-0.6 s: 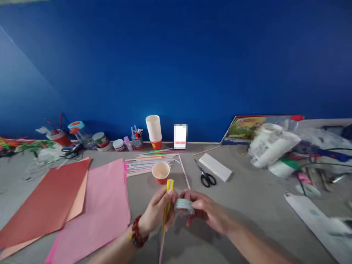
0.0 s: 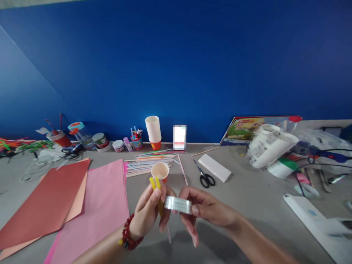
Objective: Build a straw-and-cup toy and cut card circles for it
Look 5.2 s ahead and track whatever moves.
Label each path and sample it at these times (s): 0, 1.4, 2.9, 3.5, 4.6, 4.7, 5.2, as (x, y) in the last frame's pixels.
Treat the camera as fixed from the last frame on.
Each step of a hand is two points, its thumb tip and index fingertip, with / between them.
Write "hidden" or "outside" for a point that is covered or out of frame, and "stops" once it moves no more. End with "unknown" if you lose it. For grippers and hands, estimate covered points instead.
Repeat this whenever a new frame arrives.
roll of clear tape: (178, 205) (182, 192) (179, 199) (183, 200) (180, 202) (179, 201) (182, 205)
bunch of yellow and pink straws: (160, 199) (165, 190) (168, 210) (168, 210) (167, 214) stops
left hand: (157, 187)/(162, 198) (168, 177)/(171, 188) (165, 186)/(167, 198) (171, 190)/(173, 202) (166, 192)/(169, 204) (166, 191)/(169, 202) (170, 195)/(171, 207)
right hand: (192, 208)/(183, 207) (187, 195)/(186, 193) (188, 202)/(185, 205) (188, 203)/(187, 204) (185, 204)/(183, 205) (185, 204)/(182, 205) (183, 202)/(186, 206)

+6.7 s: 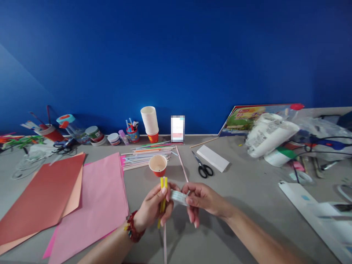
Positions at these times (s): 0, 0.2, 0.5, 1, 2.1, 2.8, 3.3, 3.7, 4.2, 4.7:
roll of clear tape: (179, 197) (178, 196) (179, 194) (184, 198) (185, 207) (185, 208) (185, 211) (185, 209) (184, 206) (183, 206)
bunch of yellow and pink straws: (163, 205) (163, 204) (164, 204) (160, 197) (161, 214) (163, 213) (164, 214) (165, 213) (160, 209) (162, 208)
left hand: (166, 188)/(168, 199) (164, 184)/(165, 196) (165, 183)/(167, 194) (166, 177)/(167, 188) (180, 206)/(179, 206) (182, 210)/(181, 205) (176, 212)/(178, 208) (177, 210)/(178, 208) (178, 204)/(179, 201) (177, 207)/(177, 201)
right hand: (186, 199)/(185, 198) (188, 200)/(183, 199) (187, 195)/(184, 195) (187, 194)/(188, 197) (188, 211)/(191, 213) (191, 211)/(192, 211) (196, 212)/(190, 214) (191, 210)/(191, 211) (188, 209)/(189, 209) (189, 209)/(187, 209)

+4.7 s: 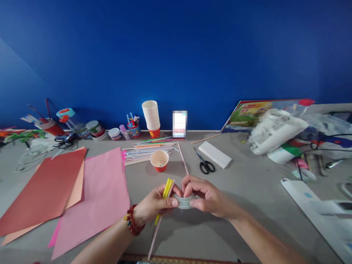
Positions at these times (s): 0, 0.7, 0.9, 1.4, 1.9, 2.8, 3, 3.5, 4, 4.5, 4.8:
roll of clear tape: (184, 202) (183, 202) (183, 200) (183, 197) (182, 196) (185, 197) (185, 198) (184, 195) (186, 192) stops
left hand: (179, 202)/(178, 197) (177, 203)/(178, 197) (174, 197)/(176, 197) (173, 195)/(176, 197) (178, 198)/(178, 194) (183, 204)/(181, 195) (181, 202)/(180, 195) (177, 194)/(181, 192) (181, 192)/(180, 192) (180, 192)/(177, 190) (181, 194)/(179, 192)
right hand: (191, 204)/(189, 204) (191, 204)/(188, 205) (191, 203)/(185, 202) (190, 201)/(186, 200) (187, 197)/(188, 199) (184, 206)/(188, 199) (188, 205)/(190, 205) (191, 193)/(189, 204) (186, 197)/(190, 199) (186, 186)/(187, 198) (190, 185)/(189, 197)

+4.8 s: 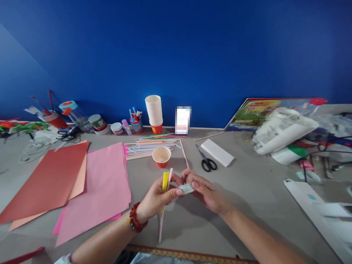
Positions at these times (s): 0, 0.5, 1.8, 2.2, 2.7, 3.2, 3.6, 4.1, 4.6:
roll of clear tape: (186, 188) (184, 192) (184, 190) (186, 190) (184, 187) (182, 183) (183, 186) stops
left hand: (183, 190)/(180, 188) (185, 194)/(180, 190) (179, 193)/(180, 188) (178, 194)/(184, 187) (178, 188)/(181, 184) (177, 185)/(178, 181) (176, 191)/(180, 185) (175, 188)/(180, 183) (176, 189)/(180, 186)
right hand: (192, 182)/(191, 194) (183, 192)/(184, 195) (187, 188)/(188, 192) (193, 185)/(190, 191) (187, 186)/(184, 188) (187, 178)/(184, 184) (190, 178)/(183, 186) stops

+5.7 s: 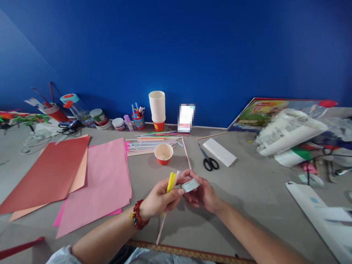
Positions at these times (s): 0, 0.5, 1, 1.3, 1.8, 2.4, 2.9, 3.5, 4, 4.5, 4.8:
right hand: (195, 173)/(184, 180) (193, 174)/(183, 179) (191, 175)/(187, 179) (192, 172)/(186, 181) (190, 172)/(193, 191) (192, 187)/(185, 176) (195, 180)/(188, 180) (193, 177)/(186, 181) (195, 183)/(189, 182) (193, 183)/(189, 182) (190, 186)/(188, 184)

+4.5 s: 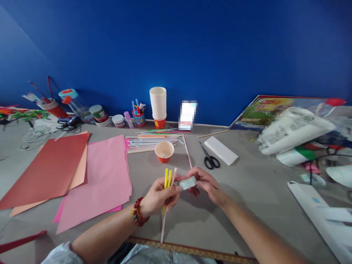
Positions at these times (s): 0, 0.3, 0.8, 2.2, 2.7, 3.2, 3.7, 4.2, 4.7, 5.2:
roll of clear tape: (188, 183) (186, 186) (188, 190) (186, 193) (188, 193) (188, 193) (184, 191) (185, 190) (185, 190) (188, 190)
left hand: (180, 187)/(188, 179) (181, 187)/(187, 183) (178, 188)/(188, 187) (184, 198)/(185, 186) (191, 203)/(187, 194) (191, 202)/(189, 190) (182, 199)/(183, 188) (181, 195)/(182, 185) (181, 195)/(182, 184) (187, 197)/(185, 190)
right hand: (194, 181)/(190, 180) (191, 184)/(188, 182) (194, 190)/(190, 187) (191, 195)/(186, 202) (193, 193)/(198, 209) (192, 195)/(194, 204) (191, 195)/(186, 202) (194, 195)/(184, 197) (195, 193)/(186, 197) (189, 192)/(187, 196)

